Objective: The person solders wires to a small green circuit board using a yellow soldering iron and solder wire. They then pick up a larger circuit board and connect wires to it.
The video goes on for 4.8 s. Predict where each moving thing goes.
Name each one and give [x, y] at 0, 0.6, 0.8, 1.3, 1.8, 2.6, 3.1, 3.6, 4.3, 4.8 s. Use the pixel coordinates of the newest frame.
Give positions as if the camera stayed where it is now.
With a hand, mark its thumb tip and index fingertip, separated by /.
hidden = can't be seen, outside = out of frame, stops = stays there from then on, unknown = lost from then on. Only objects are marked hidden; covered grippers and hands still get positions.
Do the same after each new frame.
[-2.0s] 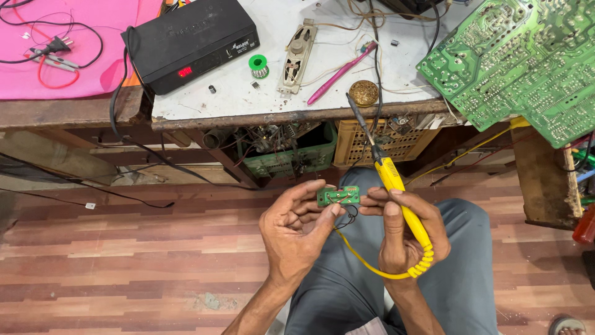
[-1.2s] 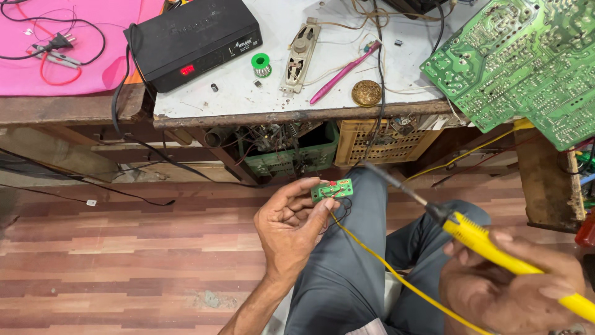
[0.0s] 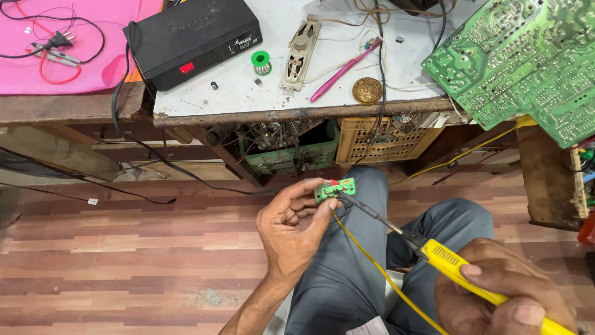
small green circuit board: [336, 190] [335, 189] [334, 189] [334, 189] [333, 188] [336, 191] [337, 193] [315, 153] [336, 133] [346, 146]
yellow soldering iron: [443, 258] [439, 256] [436, 255] [439, 254] [438, 254] [450, 247] [462, 240] [457, 226] [468, 237] [458, 246]
left hand: [330, 203]/[320, 179] [329, 203]/[319, 179] [329, 203]/[319, 179] [328, 202]/[318, 179] [329, 202]/[319, 178] [332, 205]/[321, 181] [334, 207]/[323, 184] [309, 165]/[300, 143] [330, 148]/[321, 126] [339, 158]/[329, 135]
right hand: [539, 309]/[488, 275] [533, 301]/[485, 272] [531, 301]/[483, 274] [533, 302]/[484, 272] [531, 299]/[486, 272] [511, 275]/[484, 258] [540, 286]/[503, 254] [485, 236]/[468, 247] [499, 249]/[471, 257] [493, 260]/[464, 262]

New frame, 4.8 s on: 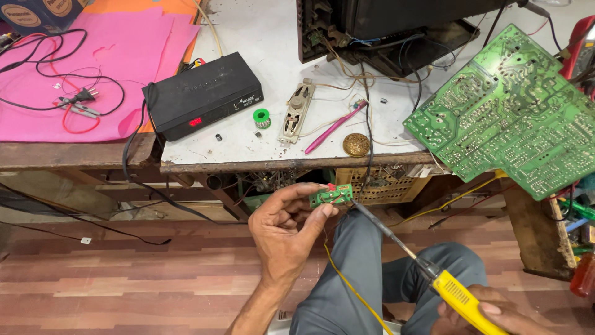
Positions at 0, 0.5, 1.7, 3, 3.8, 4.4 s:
small green circuit board: [331, 195] [331, 198] [330, 198] [312, 169] [309, 175] [317, 175]
yellow soldering iron: [451, 290] [450, 291] [438, 293] [388, 245] [370, 227] [384, 211]
left hand: [325, 206]/[316, 186] [330, 209]/[313, 190] [330, 208]/[317, 186] [314, 175]/[302, 157] [310, 177]/[303, 167] [309, 181]/[311, 170]
right hand: [485, 306]/[458, 307] [480, 305]/[456, 301] [474, 301]/[455, 300] [403, 261]/[400, 247] [377, 239]/[375, 228] [381, 231]/[381, 216]

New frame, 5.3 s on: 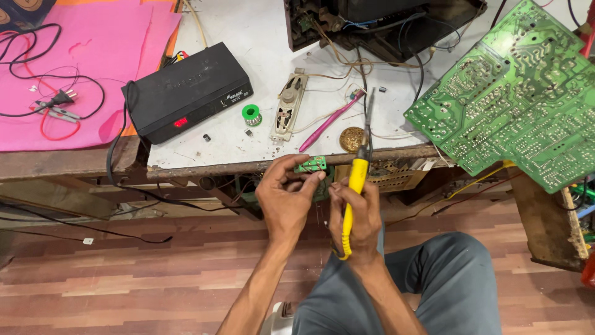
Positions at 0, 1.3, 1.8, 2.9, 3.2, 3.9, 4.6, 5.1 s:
yellow soldering iron: [358, 174] [385, 216] [378, 226] [349, 230] [348, 231] [342, 233] stops
left hand: [321, 175]/[309, 158] [321, 174]/[305, 158] [322, 174]/[302, 149] [312, 180]/[303, 162] stops
right hand: [332, 190]/[341, 187] [408, 238]/[398, 207] [381, 231]/[383, 216] [348, 236]/[349, 220] [347, 239]/[346, 220] [339, 243]/[337, 223] stops

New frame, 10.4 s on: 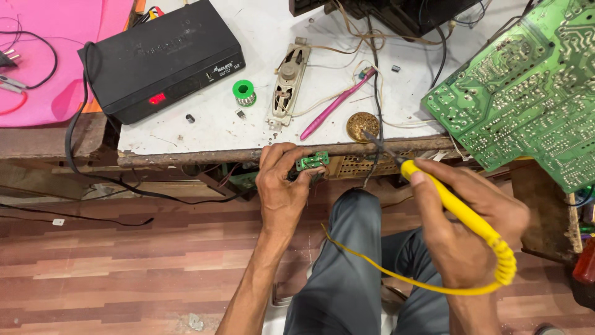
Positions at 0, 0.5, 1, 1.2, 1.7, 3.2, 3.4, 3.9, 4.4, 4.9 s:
small green circuit board: [312, 161] [311, 162] [311, 163] [311, 163] [311, 163] [312, 162] [313, 162] [312, 162] [313, 165] [327, 167]
yellow soldering iron: [420, 178] [407, 173] [382, 172] [380, 171] [389, 180] [378, 211] [388, 209] [383, 211] [379, 176] [374, 153]
left hand: [309, 172]/[307, 150] [316, 170]/[307, 152] [315, 171]/[307, 152] [316, 171]/[307, 152] [312, 172]/[307, 153] [314, 171]/[309, 151] [314, 171]/[308, 152] [313, 171]/[308, 151] [310, 175]/[312, 151] [324, 175]/[318, 151]
right hand: [419, 173]/[426, 157] [406, 169]/[411, 153] [380, 169]/[385, 153] [379, 169]/[383, 153] [391, 179]/[394, 162] [384, 206]/[384, 192] [394, 206]/[395, 190] [390, 208]/[393, 193] [366, 190]/[372, 173] [350, 175]/[368, 159]

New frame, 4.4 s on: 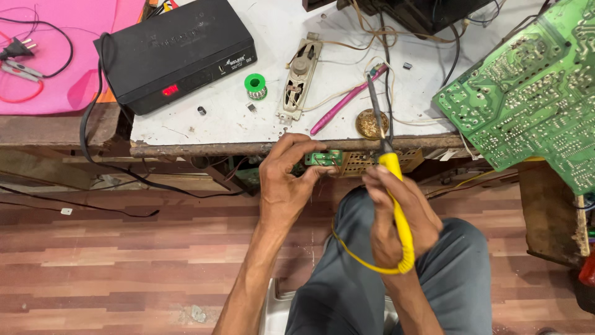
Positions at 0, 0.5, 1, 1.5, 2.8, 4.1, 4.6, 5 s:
small green circuit board: [324, 158] [339, 159] [338, 158] [340, 160] [342, 150] stops
yellow soldering iron: [391, 169] [387, 146] [386, 146] [383, 147] [430, 171] [419, 209] stops
left hand: [320, 167]/[324, 143] [335, 167]/[330, 143] [352, 185]/[345, 175] [342, 173]/[335, 165] [340, 152]/[339, 146] [337, 153]/[338, 150] stops
right hand: [378, 184]/[385, 166] [362, 168]/[381, 152] [357, 171]/[381, 151] [359, 167]/[379, 150] [434, 178]/[434, 154] [433, 216]/[427, 193] stops

